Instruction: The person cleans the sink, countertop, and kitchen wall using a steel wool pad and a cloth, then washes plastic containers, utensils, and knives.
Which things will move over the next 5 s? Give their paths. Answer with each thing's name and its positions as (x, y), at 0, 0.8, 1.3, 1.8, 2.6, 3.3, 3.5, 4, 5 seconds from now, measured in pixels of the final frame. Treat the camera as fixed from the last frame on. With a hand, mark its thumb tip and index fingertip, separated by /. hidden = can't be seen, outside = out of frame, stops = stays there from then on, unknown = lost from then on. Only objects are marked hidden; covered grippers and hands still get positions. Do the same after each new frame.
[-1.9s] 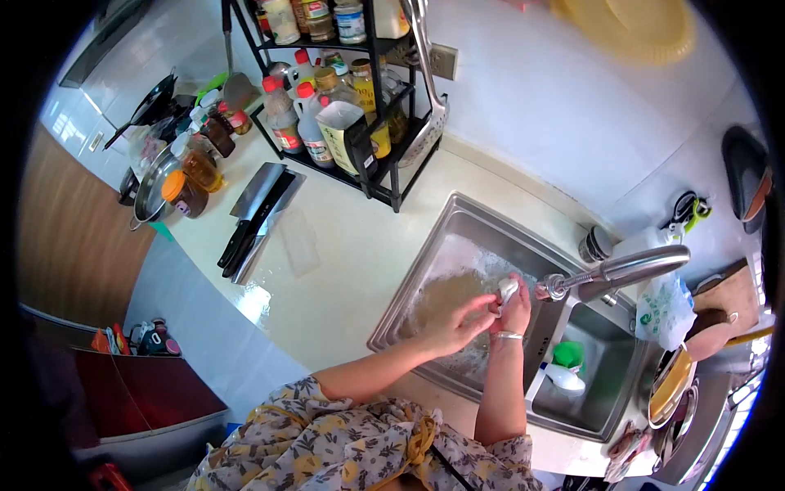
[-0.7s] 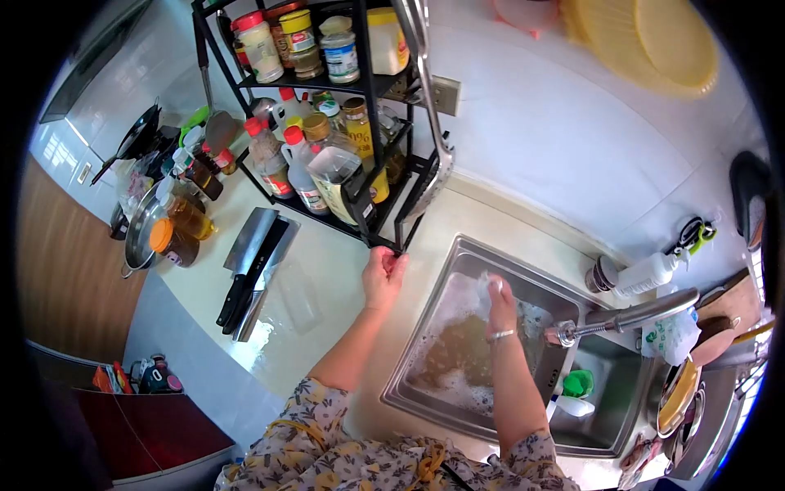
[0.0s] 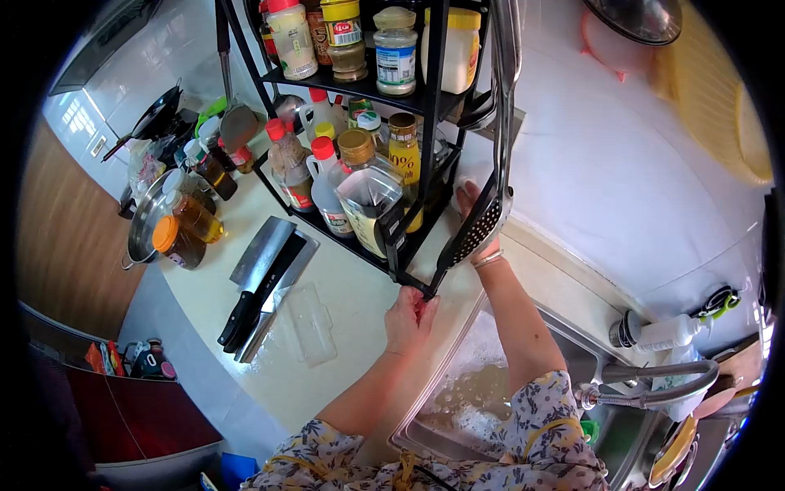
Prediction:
white cloth: hidden hidden (436, 229) (436, 257) (478, 355) (513, 447) (522, 450) (539, 433) (572, 394)
perforated steel skimmer: (487, 217) (487, 217) (487, 217) (496, 249) (477, 385) (491, 464) (513, 455) (526, 449) (524, 440)
steel spatula: (504, 166) (504, 166) (504, 166) (504, 166) (578, 445) outside outside (599, 459) (562, 439)
pull-out faucet spray head: (585, 396) (585, 396) (585, 396) (585, 396) (585, 396) (585, 396) (585, 396) (585, 396) (566, 367)
left hand: (436, 300)/(419, 297) (435, 300)/(418, 296) (533, 322)/(551, 278) (513, 286)/(527, 276) (525, 364)/(500, 363) (539, 419)/(541, 392) (547, 408)/(548, 398) (557, 362)/(548, 371) (556, 369)/(556, 361)
right hand: (459, 206)/(463, 186) (457, 211)/(452, 206) (441, 238)/(439, 221) (439, 275)/(438, 262) (516, 410)/(515, 409) (530, 431)/(535, 425) (538, 439)/(541, 429) (644, 367)/(646, 368) (589, 366)/(589, 358)

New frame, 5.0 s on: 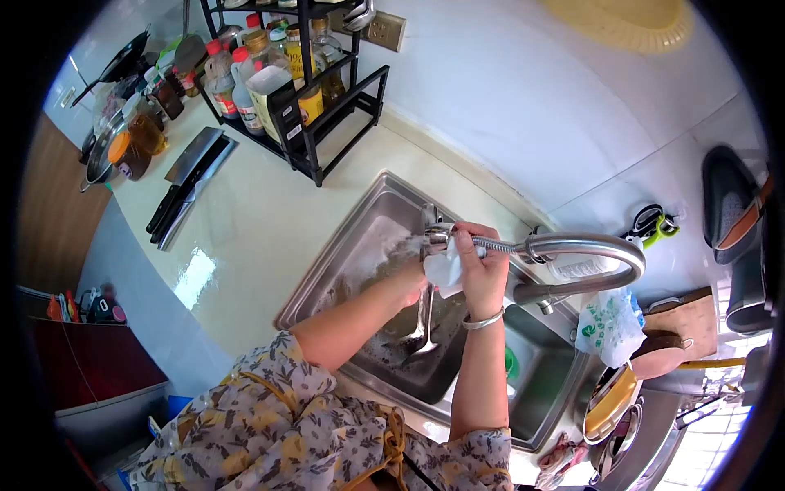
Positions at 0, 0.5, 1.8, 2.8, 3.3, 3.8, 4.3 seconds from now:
white cloth: (444, 268) (487, 317) (380, 283) (367, 259) (360, 246) (353, 68) (331, 71)
perforated steel skimmer: (415, 341) (419, 294) (385, 280) (393, 132) (380, 120) (371, 95) (371, 95)
steel spatula: (428, 313) (434, 268) (378, 240) (383, 201) (389, 195) (373, 14) (364, 16)
pull-out faucet spray head: (438, 239) (477, 269) stops
left hand: (447, 264)/(450, 258) (424, 200)/(421, 202) (399, 164)/(410, 154) outside outside outside (304, 88)/(315, 80)
right hand: (460, 235)/(462, 229) (506, 288)/(511, 277) (389, 239)/(394, 213) (393, 229)/(395, 218) (391, 212)/(392, 201) (367, 14)/(375, 14) (349, 13)/(357, 16)

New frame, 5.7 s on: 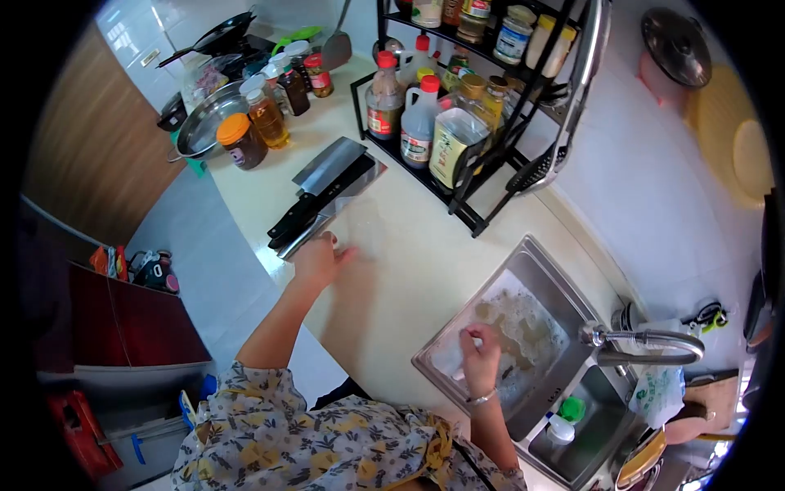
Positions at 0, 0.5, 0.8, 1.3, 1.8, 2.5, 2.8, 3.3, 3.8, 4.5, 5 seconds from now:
white cloth: (451, 362) (460, 343) (515, 287) (495, 239) (495, 255) (473, 378) (391, 332) (312, 288) (332, 338) (373, 353) (445, 240)
clear plastic tray: (353, 233) (467, 298) (528, 248) (500, 196) (496, 193) (496, 193) (496, 193) (496, 193) (496, 193) hidden hidden
bunch of kitchen knives: (323, 196) (323, 196) (323, 196) (323, 196) (331, 188) (329, 189) (327, 193) (332, 207) (337, 252) (400, 256) (462, 181)
left hand: (342, 254)/(331, 247) (448, 293)/(446, 282) (416, 274)/(418, 261) (322, 239)/(322, 220) (300, 242)/(286, 207) (307, 239)/(295, 214) (303, 238)/(300, 217) (317, 253)/(301, 234) (318, 297)/(313, 276) (367, 311)/(369, 280) (462, 189)/(464, 186)
right hand: (465, 332)/(466, 331) (478, 311)/(474, 309) (533, 258)/(529, 259) (503, 210)/(499, 209) (513, 229)/(511, 234) (491, 356)/(490, 354) (380, 307)/(379, 300) (318, 261)/(315, 253) (326, 305)/(326, 285) (370, 317)/(403, 295) (470, 204)/(480, 201)

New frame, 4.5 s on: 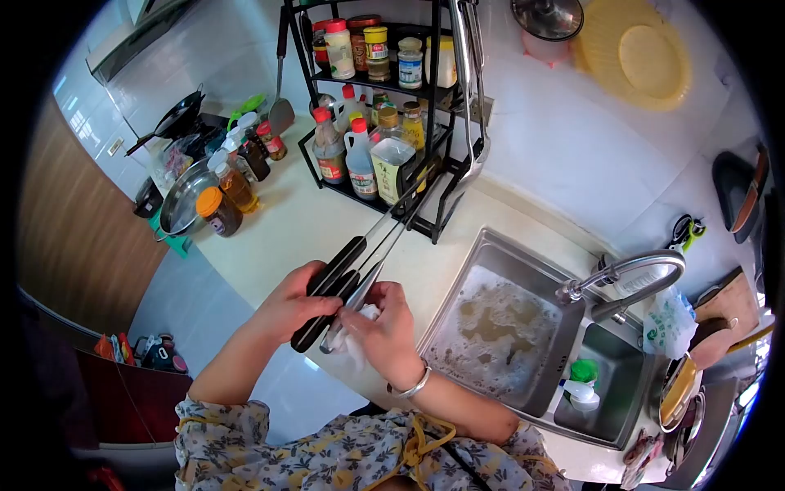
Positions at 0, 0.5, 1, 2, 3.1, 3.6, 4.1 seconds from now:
white cloth: (356, 341) (395, 242) (422, 214) (421, 235) (411, 260) (407, 256) (360, 278)
bunch of kitchen knives: (362, 264) (401, 195) (423, 180) (422, 184) (421, 198) stops
left hand: (339, 303)/(338, 283) (394, 198)/(399, 196) (424, 176)/(426, 180) (416, 195)/(421, 189) (405, 206)/(410, 203) (410, 209)/(401, 196) (305, 247)/(311, 245)
right hand: (344, 310)/(369, 291) (405, 208)/(415, 204) (441, 179)/(442, 182) (430, 189)/(437, 190) (419, 216)/(416, 219) (430, 209)/(423, 214) (363, 267)/(374, 266)

